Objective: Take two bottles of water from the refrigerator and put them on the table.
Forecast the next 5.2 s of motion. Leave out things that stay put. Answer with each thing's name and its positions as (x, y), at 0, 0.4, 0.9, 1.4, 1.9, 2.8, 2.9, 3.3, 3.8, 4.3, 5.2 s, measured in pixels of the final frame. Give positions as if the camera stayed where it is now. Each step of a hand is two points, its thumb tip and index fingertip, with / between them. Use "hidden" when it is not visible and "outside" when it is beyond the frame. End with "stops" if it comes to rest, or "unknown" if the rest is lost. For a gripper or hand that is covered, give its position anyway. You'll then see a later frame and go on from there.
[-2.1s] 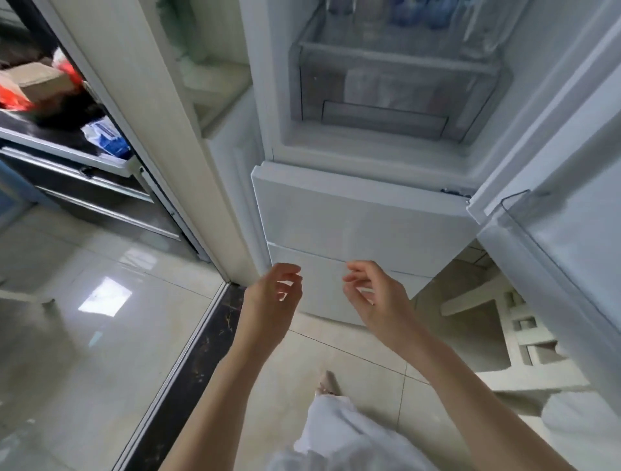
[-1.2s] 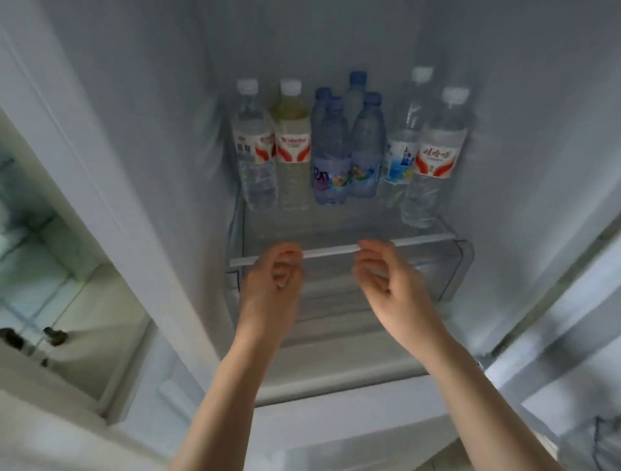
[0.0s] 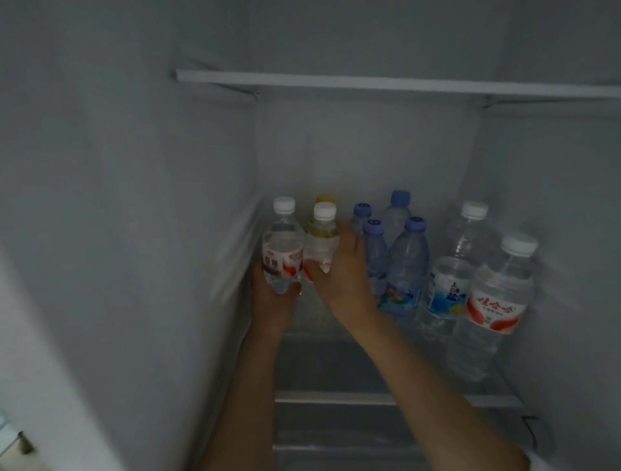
clear water bottle with red label and white cap: (283, 260) (281, 270) (275, 317) (292, 319) outside hidden hidden hidden hidden hidden hidden
clear water bottle with red label and white cap: (321, 254) (327, 267) (336, 297) (381, 331) outside hidden hidden hidden hidden hidden hidden
left hand: (300, 281)/(288, 261) (303, 294)/(281, 271) (315, 327)/(276, 303) (345, 366)/(302, 319) outside unknown
right hand: (306, 260)/(333, 224) (308, 273)/(338, 236) (320, 312)/(351, 271) (365, 386)/(401, 316) outside unknown

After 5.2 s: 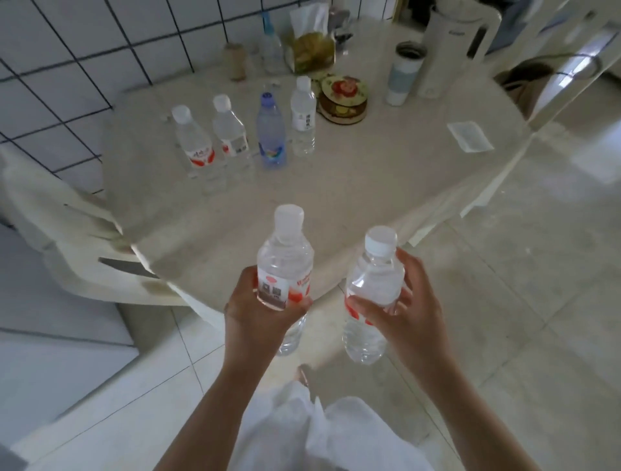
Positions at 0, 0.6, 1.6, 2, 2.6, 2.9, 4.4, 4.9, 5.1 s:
clear water bottle with red label and white cap: (284, 280) (311, 127) (289, 104) (286, 102) (288, 100) (287, 101) (340, 149) hidden hidden
clear water bottle with red label and white cap: (372, 295) (368, 89) (317, 69) (315, 74) (314, 71) (311, 74) (368, 145) hidden hidden
left hand: (309, 303)/(279, 277) (320, 190)/(286, 175) (305, 153)/(274, 149) (302, 151)/(271, 149) (305, 153)/(272, 143) (307, 150)/(275, 145) (386, 375)/(371, 371) outside outside
right hand: (349, 307)/(383, 251) (343, 161)/(358, 119) (312, 132)/(319, 105) (310, 137)/(321, 111) (305, 132)/(321, 104) (303, 136)/(320, 106) (390, 332)/(376, 334) outside outside

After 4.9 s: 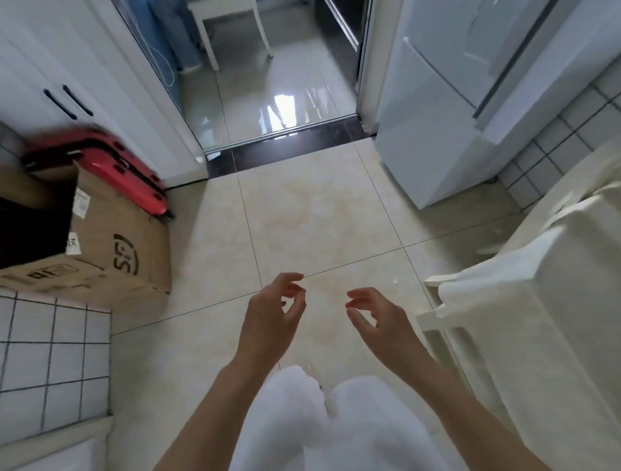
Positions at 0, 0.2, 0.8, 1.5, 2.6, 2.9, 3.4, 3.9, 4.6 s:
left hand: (301, 293)/(304, 279) (278, 258)/(282, 244) (292, 114)/(296, 106) (322, 9)/(329, 5) outside outside outside outside outside
right hand: (348, 309)/(346, 296) (329, 263)/(328, 252) (326, 85)/(328, 81) (359, 11)/(366, 12) outside outside outside outside outside

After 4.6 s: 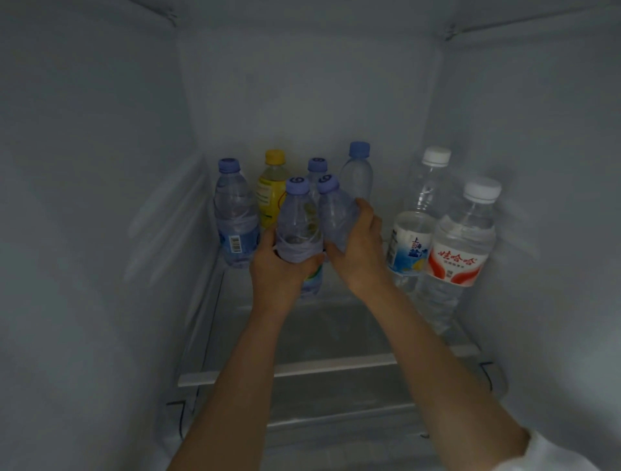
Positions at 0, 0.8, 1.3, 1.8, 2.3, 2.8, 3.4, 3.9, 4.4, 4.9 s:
small blue water bottle with colorful label: (300, 235) (293, 241) (356, 358) hidden hidden hidden hidden hidden hidden outside
small blue water bottle with colorful label: (339, 219) (360, 239) (489, 436) hidden hidden hidden hidden hidden hidden hidden
left hand: (323, 250)/(294, 223) (319, 257)/(279, 227) (386, 432)/(350, 349) unknown
right hand: (321, 237)/(354, 199) (335, 251)/(377, 216) (437, 470)/(532, 427) unknown

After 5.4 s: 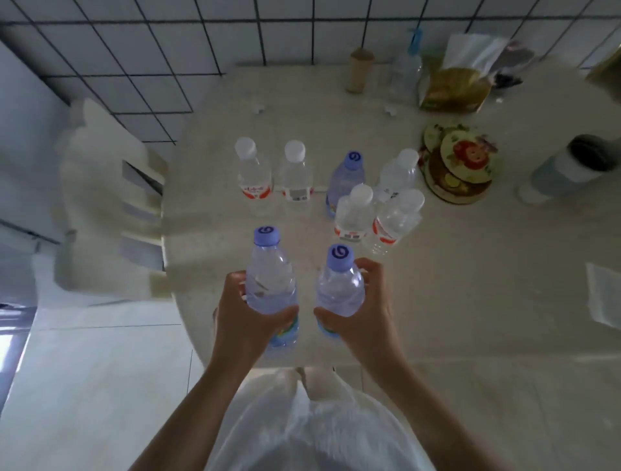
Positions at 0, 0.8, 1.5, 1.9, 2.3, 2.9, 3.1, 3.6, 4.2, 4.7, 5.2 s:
small blue water bottle with colorful label: (272, 286) (251, 224) (257, 227) (254, 223) (258, 224) (258, 224) (258, 224) hidden hidden hidden hidden
small blue water bottle with colorful label: (340, 289) (293, 221) (298, 224) (296, 222) (299, 222) (299, 222) (299, 222) hidden hidden hidden hidden
left hand: (299, 300)/(268, 288) (274, 233)/(241, 214) (274, 230)/(256, 217) (270, 231)/(255, 211) (252, 256)/(238, 237) outside outside outside outside outside outside
right hand: (317, 309)/(344, 277) (282, 225)/(292, 223) (277, 230)/(296, 217) (282, 236)/(309, 212) (288, 269)/(306, 243) outside/(306, 450) outside outside outside outside outside

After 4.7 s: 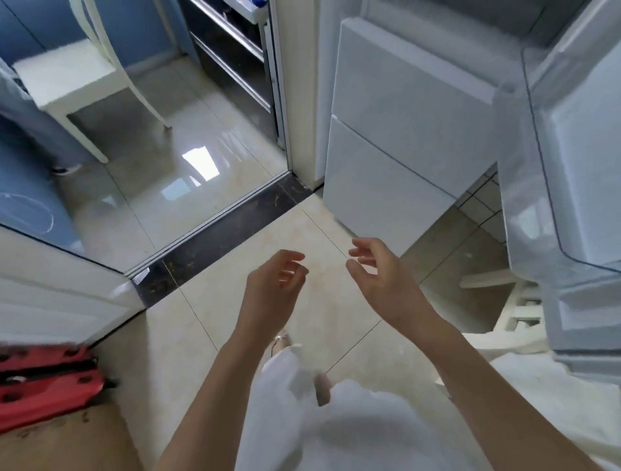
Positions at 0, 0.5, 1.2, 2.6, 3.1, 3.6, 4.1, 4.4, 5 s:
left hand: (300, 268)/(306, 259) (317, 116)/(324, 111) outside outside outside outside outside outside (410, 28)/(435, 11)
right hand: (349, 259)/(352, 240) (360, 108)/(367, 102) outside outside outside outside outside outside (407, 20)/(452, 35)

